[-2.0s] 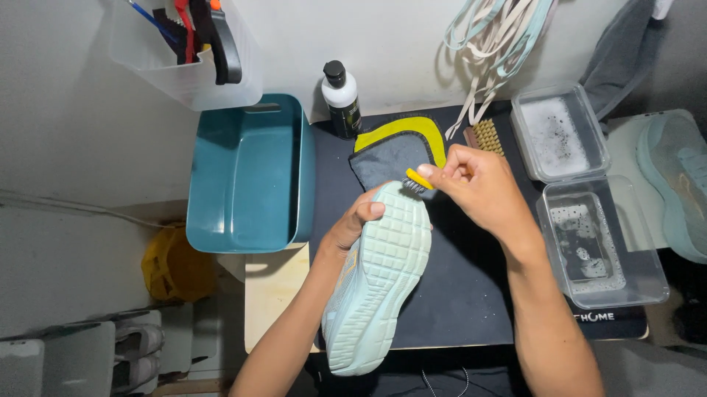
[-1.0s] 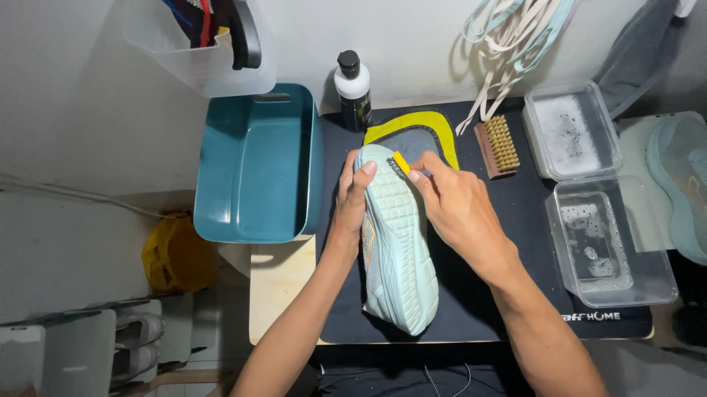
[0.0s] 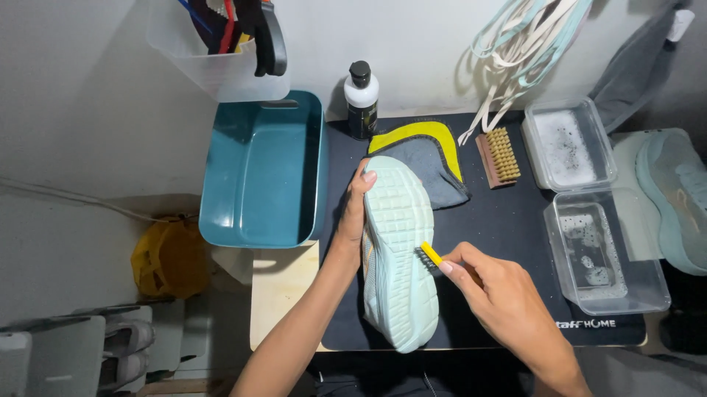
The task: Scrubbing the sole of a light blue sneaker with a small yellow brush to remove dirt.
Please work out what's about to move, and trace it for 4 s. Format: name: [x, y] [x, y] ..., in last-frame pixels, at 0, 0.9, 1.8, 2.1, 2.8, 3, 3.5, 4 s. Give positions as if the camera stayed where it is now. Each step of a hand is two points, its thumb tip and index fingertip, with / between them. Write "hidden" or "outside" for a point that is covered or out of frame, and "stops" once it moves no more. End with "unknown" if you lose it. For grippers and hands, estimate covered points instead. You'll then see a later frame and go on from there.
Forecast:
light blue sneaker: [400, 254] [374, 266] [378, 277] [378, 279] [379, 278] [382, 280] [387, 283] [388, 285]
small yellow brush: [453, 276] [458, 205] [481, 190] [460, 226] [455, 221] [466, 197] [476, 189] [462, 197]
left hand: [382, 168]/[393, 168] [402, 181]/[404, 199] [404, 196]/[417, 212] [410, 198]/[425, 214] [407, 197]/[424, 211] [410, 198]/[427, 212] [416, 196]/[436, 211] [417, 185]/[448, 211]
right hand: [449, 265]/[448, 276] [412, 228]/[436, 231] [438, 194]/[462, 199] [416, 242]/[444, 242] [413, 228]/[434, 227] [425, 199]/[444, 204] [439, 175]/[462, 187] [444, 187]/[457, 199]

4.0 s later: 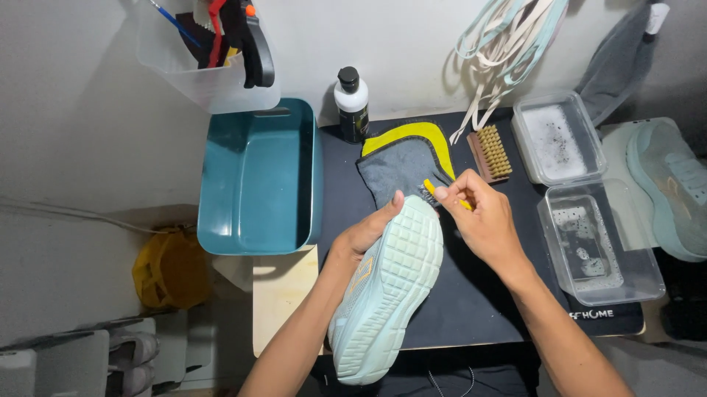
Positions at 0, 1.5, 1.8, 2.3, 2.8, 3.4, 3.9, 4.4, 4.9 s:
light blue sneaker: [387, 289] [386, 288] [387, 291] [384, 290] [389, 284] [410, 276] [410, 272] [406, 275] [400, 279]
small yellow brush: [455, 198] [441, 276] [477, 272] [624, 252] [632, 247] [437, 236] [435, 248] [437, 273] [442, 206]
left hand: [410, 189]/[442, 213] [404, 192]/[434, 212] [392, 211]/[427, 215] [374, 213]/[417, 208] [373, 203]/[415, 202] [412, 197]/[421, 189] [407, 187]/[408, 182] [396, 188]/[404, 186] [402, 187]/[422, 183]
right hand: [437, 190]/[450, 201] [395, 277]/[424, 281] [462, 277]/[467, 262] [616, 253]/[617, 241] [619, 242]/[623, 231] [444, 240]/[432, 217] [441, 253]/[426, 233] [439, 279]/[427, 256] [438, 198]/[426, 180]

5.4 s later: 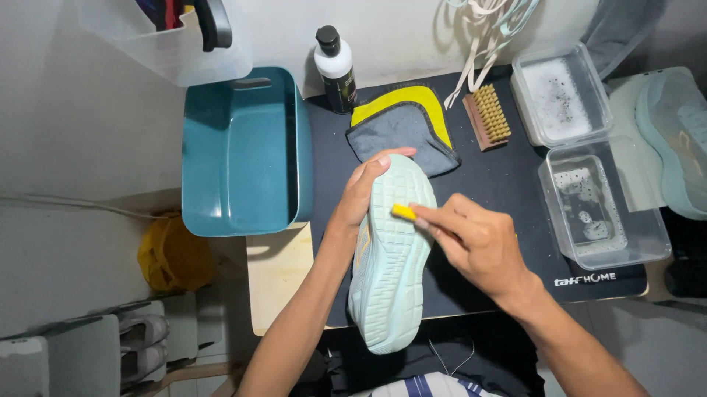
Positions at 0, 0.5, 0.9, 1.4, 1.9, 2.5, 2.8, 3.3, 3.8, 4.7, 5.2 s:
light blue sneaker: [391, 253] [388, 257] [382, 263] [379, 269] [374, 270] [377, 270] [377, 269] [375, 270] stops
small yellow brush: [433, 221] [451, 197] [446, 208] [446, 202] [425, 240] [444, 197] [453, 197] [456, 215] [447, 252] [439, 285] [419, 299]
left hand: [391, 159]/[413, 146] [394, 163]/[419, 156] [400, 170]/[425, 166] [398, 162]/[424, 177] [402, 162]/[425, 182] [399, 157]/[418, 175] [402, 161]/[418, 176] [392, 158]/[416, 171] [384, 152]/[412, 161] [375, 149]/[402, 166] [382, 149]/[410, 170]
right hand: [425, 219]/[414, 210] [438, 191]/[425, 182] [436, 203]/[424, 195] [417, 197]/[410, 193] [393, 244]/[381, 241] [419, 191]/[411, 187] [424, 191]/[418, 187] [426, 208]/[417, 204] [418, 251]/[407, 249] [408, 289]/[401, 281] [384, 306]/[378, 302]

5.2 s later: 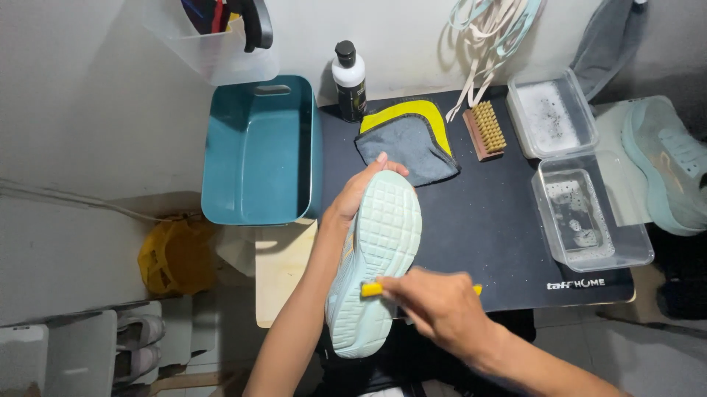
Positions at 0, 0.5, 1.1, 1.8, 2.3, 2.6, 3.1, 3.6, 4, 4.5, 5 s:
light blue sneaker: [376, 262] [385, 256] [407, 234] [412, 237] [414, 237] [411, 238] [406, 237] [400, 230] stops
small yellow brush: [421, 289] [432, 198] [441, 114] [460, 127] [450, 127] [438, 131] [443, 133] [455, 126] [444, 130] [448, 130] [451, 129]
left hand: [391, 152]/[415, 173] [388, 164]/[408, 166] [414, 199]/[401, 130] [410, 209]/[424, 154] [423, 203]/[419, 154] [427, 193]/[413, 149] [400, 197]/[408, 152] [391, 183]/[399, 138] [396, 182]/[401, 138] [394, 181]/[395, 134] [396, 182]/[406, 141]
right hand: [388, 294]/[383, 291] [424, 190]/[419, 188] [421, 105]/[421, 122] [413, 135]/[436, 135] [416, 130]/[433, 134] [404, 140]/[423, 138] [409, 141]/[428, 141] [411, 135]/[433, 135] [395, 135]/[419, 139] [405, 134]/[427, 138] [405, 131]/[430, 137]

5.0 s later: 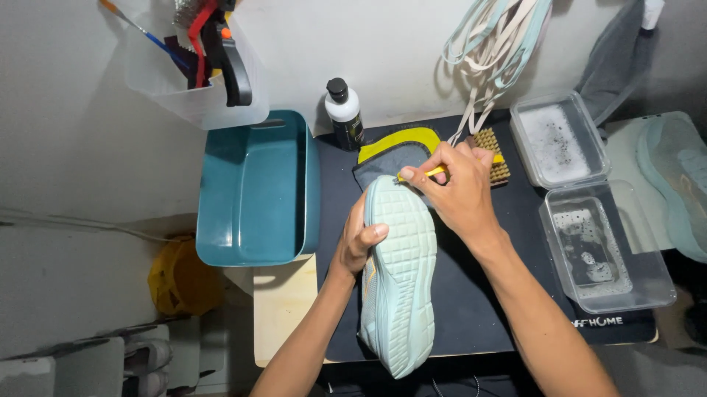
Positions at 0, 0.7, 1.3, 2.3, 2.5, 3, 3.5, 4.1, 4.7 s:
light blue sneaker: [399, 275] [391, 260] [392, 247] [380, 253] [380, 253] [385, 248] [384, 249] stops
small yellow brush: [446, 169] [453, 168] [427, 188] [435, 203] [445, 272] [451, 269] [449, 268] [512, 224] [588, 258]
left hand: [389, 227]/[401, 179] [381, 196]/[383, 164] [367, 177]/[369, 166] [381, 180]/[362, 166] [371, 183]/[362, 169] [394, 181]/[375, 158] [389, 181]/[377, 158] [377, 187]/[372, 158] [384, 194]/[364, 154]
right hand: [398, 171]/[425, 176] [414, 162]/[433, 174] [384, 198]/[403, 194] [405, 202]/[406, 204] [410, 277]/[431, 280] [421, 273]/[425, 273] [419, 273]/[424, 275] [495, 219]/[500, 217] [587, 265]/[587, 254]

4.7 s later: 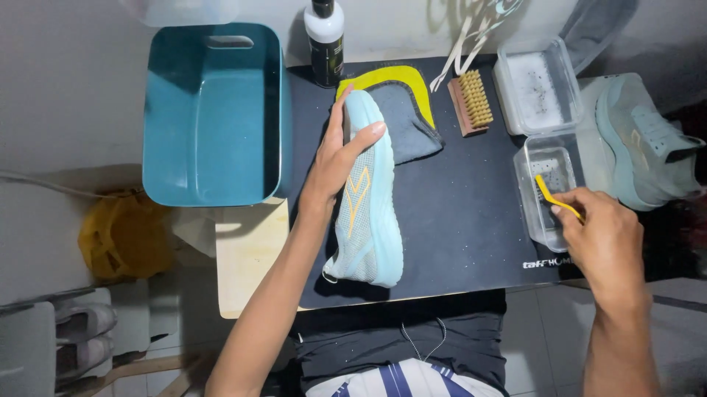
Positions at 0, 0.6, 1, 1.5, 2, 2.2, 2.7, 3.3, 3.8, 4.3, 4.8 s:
light blue sneaker: [367, 192] [381, 191] [381, 188] [375, 189] [372, 191] [375, 191] stops
small yellow brush: [561, 204] [476, 192] [459, 234] [450, 232] [441, 224] [448, 240] [448, 264] [446, 270] [461, 252] [465, 247] [456, 255]
left hand: [378, 124]/[351, 84] [404, 146]/[359, 79] [405, 143]/[365, 78] [402, 141]/[367, 77] [403, 141]/[367, 77] [396, 146]/[369, 84] stops
right hand: [560, 210]/[560, 201] [438, 195]/[440, 196] [422, 249]/[432, 253] [413, 241]/[416, 243] [405, 225]/[410, 228] [412, 251]/[418, 253] [411, 273]/[418, 275] [405, 277]/[431, 284] [418, 256]/[432, 257] [422, 248]/[440, 253] [413, 257]/[428, 262]

